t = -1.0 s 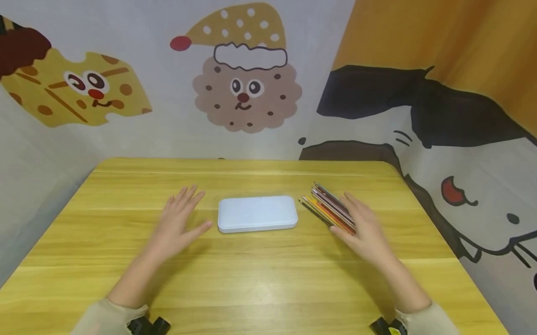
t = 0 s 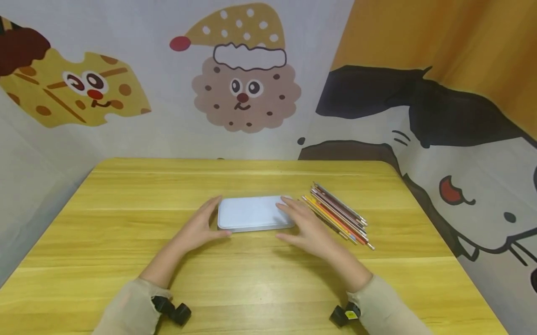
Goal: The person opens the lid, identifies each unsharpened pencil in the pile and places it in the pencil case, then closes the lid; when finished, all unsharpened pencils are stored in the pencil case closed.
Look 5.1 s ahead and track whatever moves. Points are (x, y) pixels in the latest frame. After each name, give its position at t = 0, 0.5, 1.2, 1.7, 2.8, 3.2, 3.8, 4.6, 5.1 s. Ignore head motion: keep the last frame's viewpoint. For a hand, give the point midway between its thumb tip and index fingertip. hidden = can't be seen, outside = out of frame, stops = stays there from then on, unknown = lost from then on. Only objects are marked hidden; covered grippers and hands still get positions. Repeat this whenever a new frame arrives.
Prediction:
right hand: (277, 221) (259, 223) (254, 222) (255, 221) (249, 217) (249, 217) (250, 217) (258, 221) (264, 218)

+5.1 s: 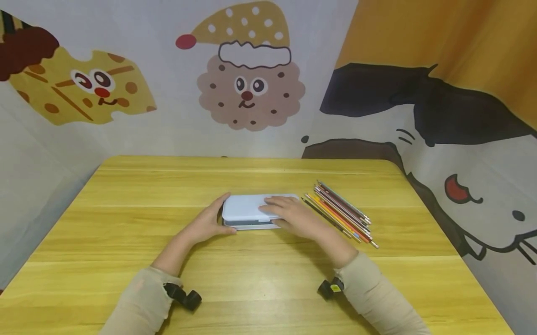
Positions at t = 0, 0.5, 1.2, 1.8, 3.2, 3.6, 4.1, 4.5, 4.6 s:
right hand: (268, 216) (267, 210) (268, 197) (268, 184) (272, 171) (285, 169) (302, 177) (321, 193) (326, 198)

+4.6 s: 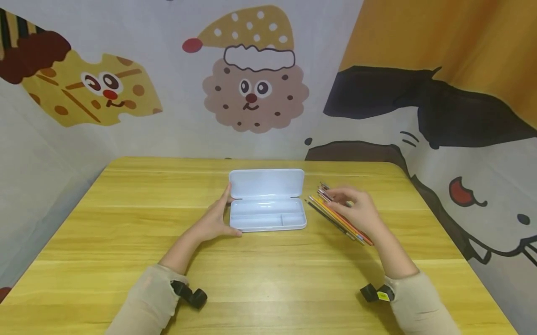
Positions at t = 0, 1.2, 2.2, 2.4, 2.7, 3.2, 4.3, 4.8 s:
tan pencil with white eraser: (333, 219) (333, 219) (335, 219) (337, 219) (340, 217) (333, 214) (288, 202) (276, 204)
right hand: (329, 199) (364, 243) (366, 245) (371, 242) (375, 238) (371, 233) (325, 208) (312, 205)

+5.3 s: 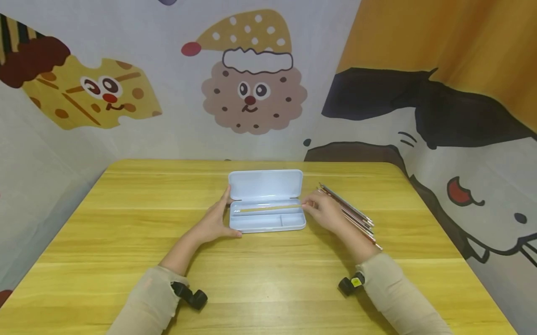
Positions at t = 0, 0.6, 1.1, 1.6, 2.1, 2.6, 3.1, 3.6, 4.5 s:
right hand: (303, 207) (301, 212) (301, 212) (301, 213) (312, 210) (339, 218) (352, 231) stops

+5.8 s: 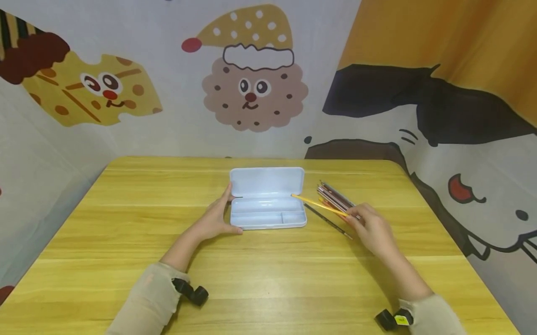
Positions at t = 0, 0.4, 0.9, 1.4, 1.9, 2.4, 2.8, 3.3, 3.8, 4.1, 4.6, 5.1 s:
yellow pencil with blue eraser: (323, 206) (310, 206) (291, 204) (278, 204) (270, 205) (266, 208) stops
right hand: (349, 217) (335, 213) (316, 208) (303, 205) (294, 205) (289, 207) (289, 208) (300, 208) (329, 214) (344, 221) (356, 230) (357, 234)

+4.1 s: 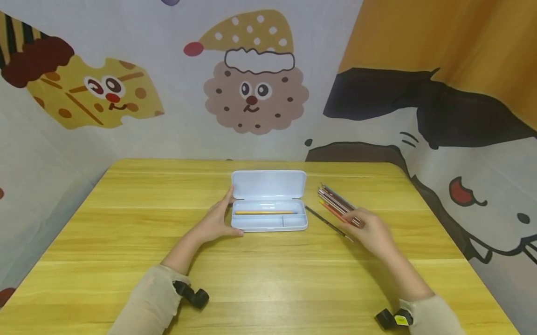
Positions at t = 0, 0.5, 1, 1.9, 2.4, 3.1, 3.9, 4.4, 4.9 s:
pink pencil with yellow eraser: (342, 219) (342, 219) (344, 219) (343, 222) (337, 218) (313, 211) (287, 205) (273, 207) (268, 208)
right hand: (344, 224) (356, 232) (358, 236) (361, 234) (358, 229) (334, 219) (307, 209) (293, 208) (286, 208)

